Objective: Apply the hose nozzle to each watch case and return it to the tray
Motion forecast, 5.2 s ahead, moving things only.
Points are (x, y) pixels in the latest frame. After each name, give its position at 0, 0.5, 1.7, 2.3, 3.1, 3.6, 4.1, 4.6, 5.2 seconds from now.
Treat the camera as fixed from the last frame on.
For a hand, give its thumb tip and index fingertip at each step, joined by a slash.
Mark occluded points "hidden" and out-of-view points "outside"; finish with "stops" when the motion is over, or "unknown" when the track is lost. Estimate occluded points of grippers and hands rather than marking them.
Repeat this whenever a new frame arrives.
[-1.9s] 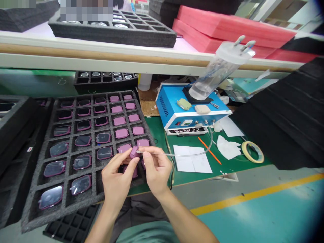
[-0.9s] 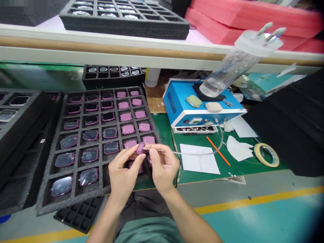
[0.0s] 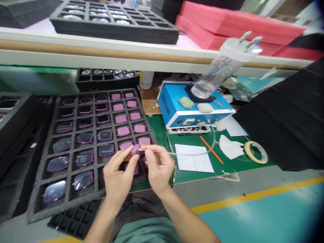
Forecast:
clear hose with nozzle: (141, 149) (149, 149) (144, 150) (144, 149) (147, 148) (154, 144) stops
purple watch case: (135, 150) (109, 177) stops
purple watch case: (106, 150) (106, 150) (134, 149) (134, 150) (137, 150) (144, 145) stops
left hand: (135, 153)/(134, 144) (107, 166)/(114, 155) (136, 153)/(127, 148) (138, 155)/(128, 149) (142, 155)/(132, 150) (148, 151)/(139, 146) (147, 151)/(139, 146) stops
right hand: (151, 149)/(148, 147) (158, 149)/(158, 147) (153, 153)/(152, 150) (153, 152)/(152, 149) (156, 151)/(155, 149) (162, 146)/(160, 144) (161, 146)/(159, 143) stops

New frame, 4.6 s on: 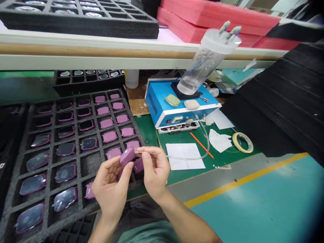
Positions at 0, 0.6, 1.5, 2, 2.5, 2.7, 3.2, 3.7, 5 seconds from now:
clear hose with nozzle: (138, 152) (138, 154) (136, 158) (136, 165) (136, 164) (135, 166) (137, 160) stops
purple watch case: (127, 156) (127, 157) (125, 160) (92, 170) stops
purple watch case: (89, 144) (89, 144) (89, 144) (89, 144) (89, 150) (93, 148) (126, 160) stops
left hand: (131, 163)/(122, 157) (131, 164)/(122, 158) (132, 165)/(122, 158) (86, 183)/(79, 165) (88, 150)/(93, 145) (93, 150)/(97, 144) (126, 164)/(121, 156) (129, 163)/(122, 157) (133, 166)/(123, 160)
right hand: (145, 153)/(143, 151) (145, 153)/(142, 152) (145, 156)/(143, 154) (144, 164)/(144, 161) (143, 163)/(146, 160) (143, 162)/(144, 159) stops

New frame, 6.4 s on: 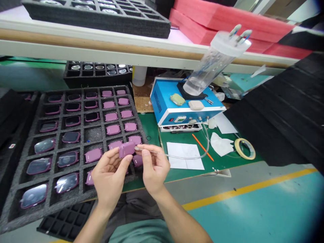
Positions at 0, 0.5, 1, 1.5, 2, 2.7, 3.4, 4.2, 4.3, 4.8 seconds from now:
clear hose with nozzle: (138, 148) (138, 148) (139, 149) (135, 156) (134, 158) (137, 152) (135, 156) stops
purple watch case: (127, 150) (127, 149) (128, 149) (89, 142) (92, 136) stops
purple watch case: (92, 117) (92, 117) (92, 117) (92, 117) (92, 117) (125, 152) (131, 155) (132, 153) stops
left hand: (131, 154)/(122, 148) (131, 154)/(122, 148) (132, 153)/(122, 148) (92, 146)/(90, 133) (87, 124)/(91, 117) (128, 155)/(120, 148) (135, 158)/(130, 148) stops
right hand: (144, 150)/(141, 148) (145, 151)/(141, 148) (145, 151)/(142, 148) (144, 156)/(143, 154) (142, 157)/(141, 155) (146, 156)/(145, 153) (142, 159)/(141, 157) (143, 158)/(141, 156) stops

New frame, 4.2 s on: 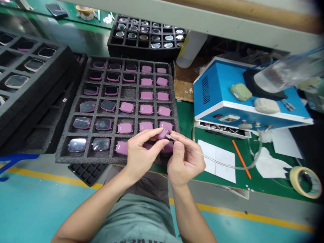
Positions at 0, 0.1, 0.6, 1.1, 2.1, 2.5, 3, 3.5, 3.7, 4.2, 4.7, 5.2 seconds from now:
purple watch case: (163, 134) (163, 134) (162, 132) (162, 130) (162, 130) (161, 130) (162, 130) (162, 133) (137, 98) (125, 93) stops
purple watch case: (129, 78) (129, 78) (129, 78) (129, 78) (129, 78) (129, 78) (129, 78) (129, 78) (129, 78) (129, 78) (127, 75) (158, 128)
left hand: (167, 140)/(165, 129) (167, 140)/(165, 129) (166, 137)/(164, 127) (167, 136)/(163, 126) (166, 136)/(163, 126) (165, 136)/(162, 126) (166, 136)/(162, 126) (163, 137)/(163, 128) (140, 103)/(146, 100) (125, 78)/(130, 74) (129, 82)/(133, 74) (163, 132)/(154, 116)
right hand: (177, 142)/(176, 139) (177, 143)/(176, 139) (178, 140)/(175, 137) (178, 138)/(176, 135) (178, 138)/(176, 135) (177, 138)/(177, 134) (179, 138)/(176, 135) (181, 141)/(178, 137) (180, 142)/(178, 139) (178, 142)/(175, 139) (183, 143)/(183, 139) (184, 142)/(180, 138)

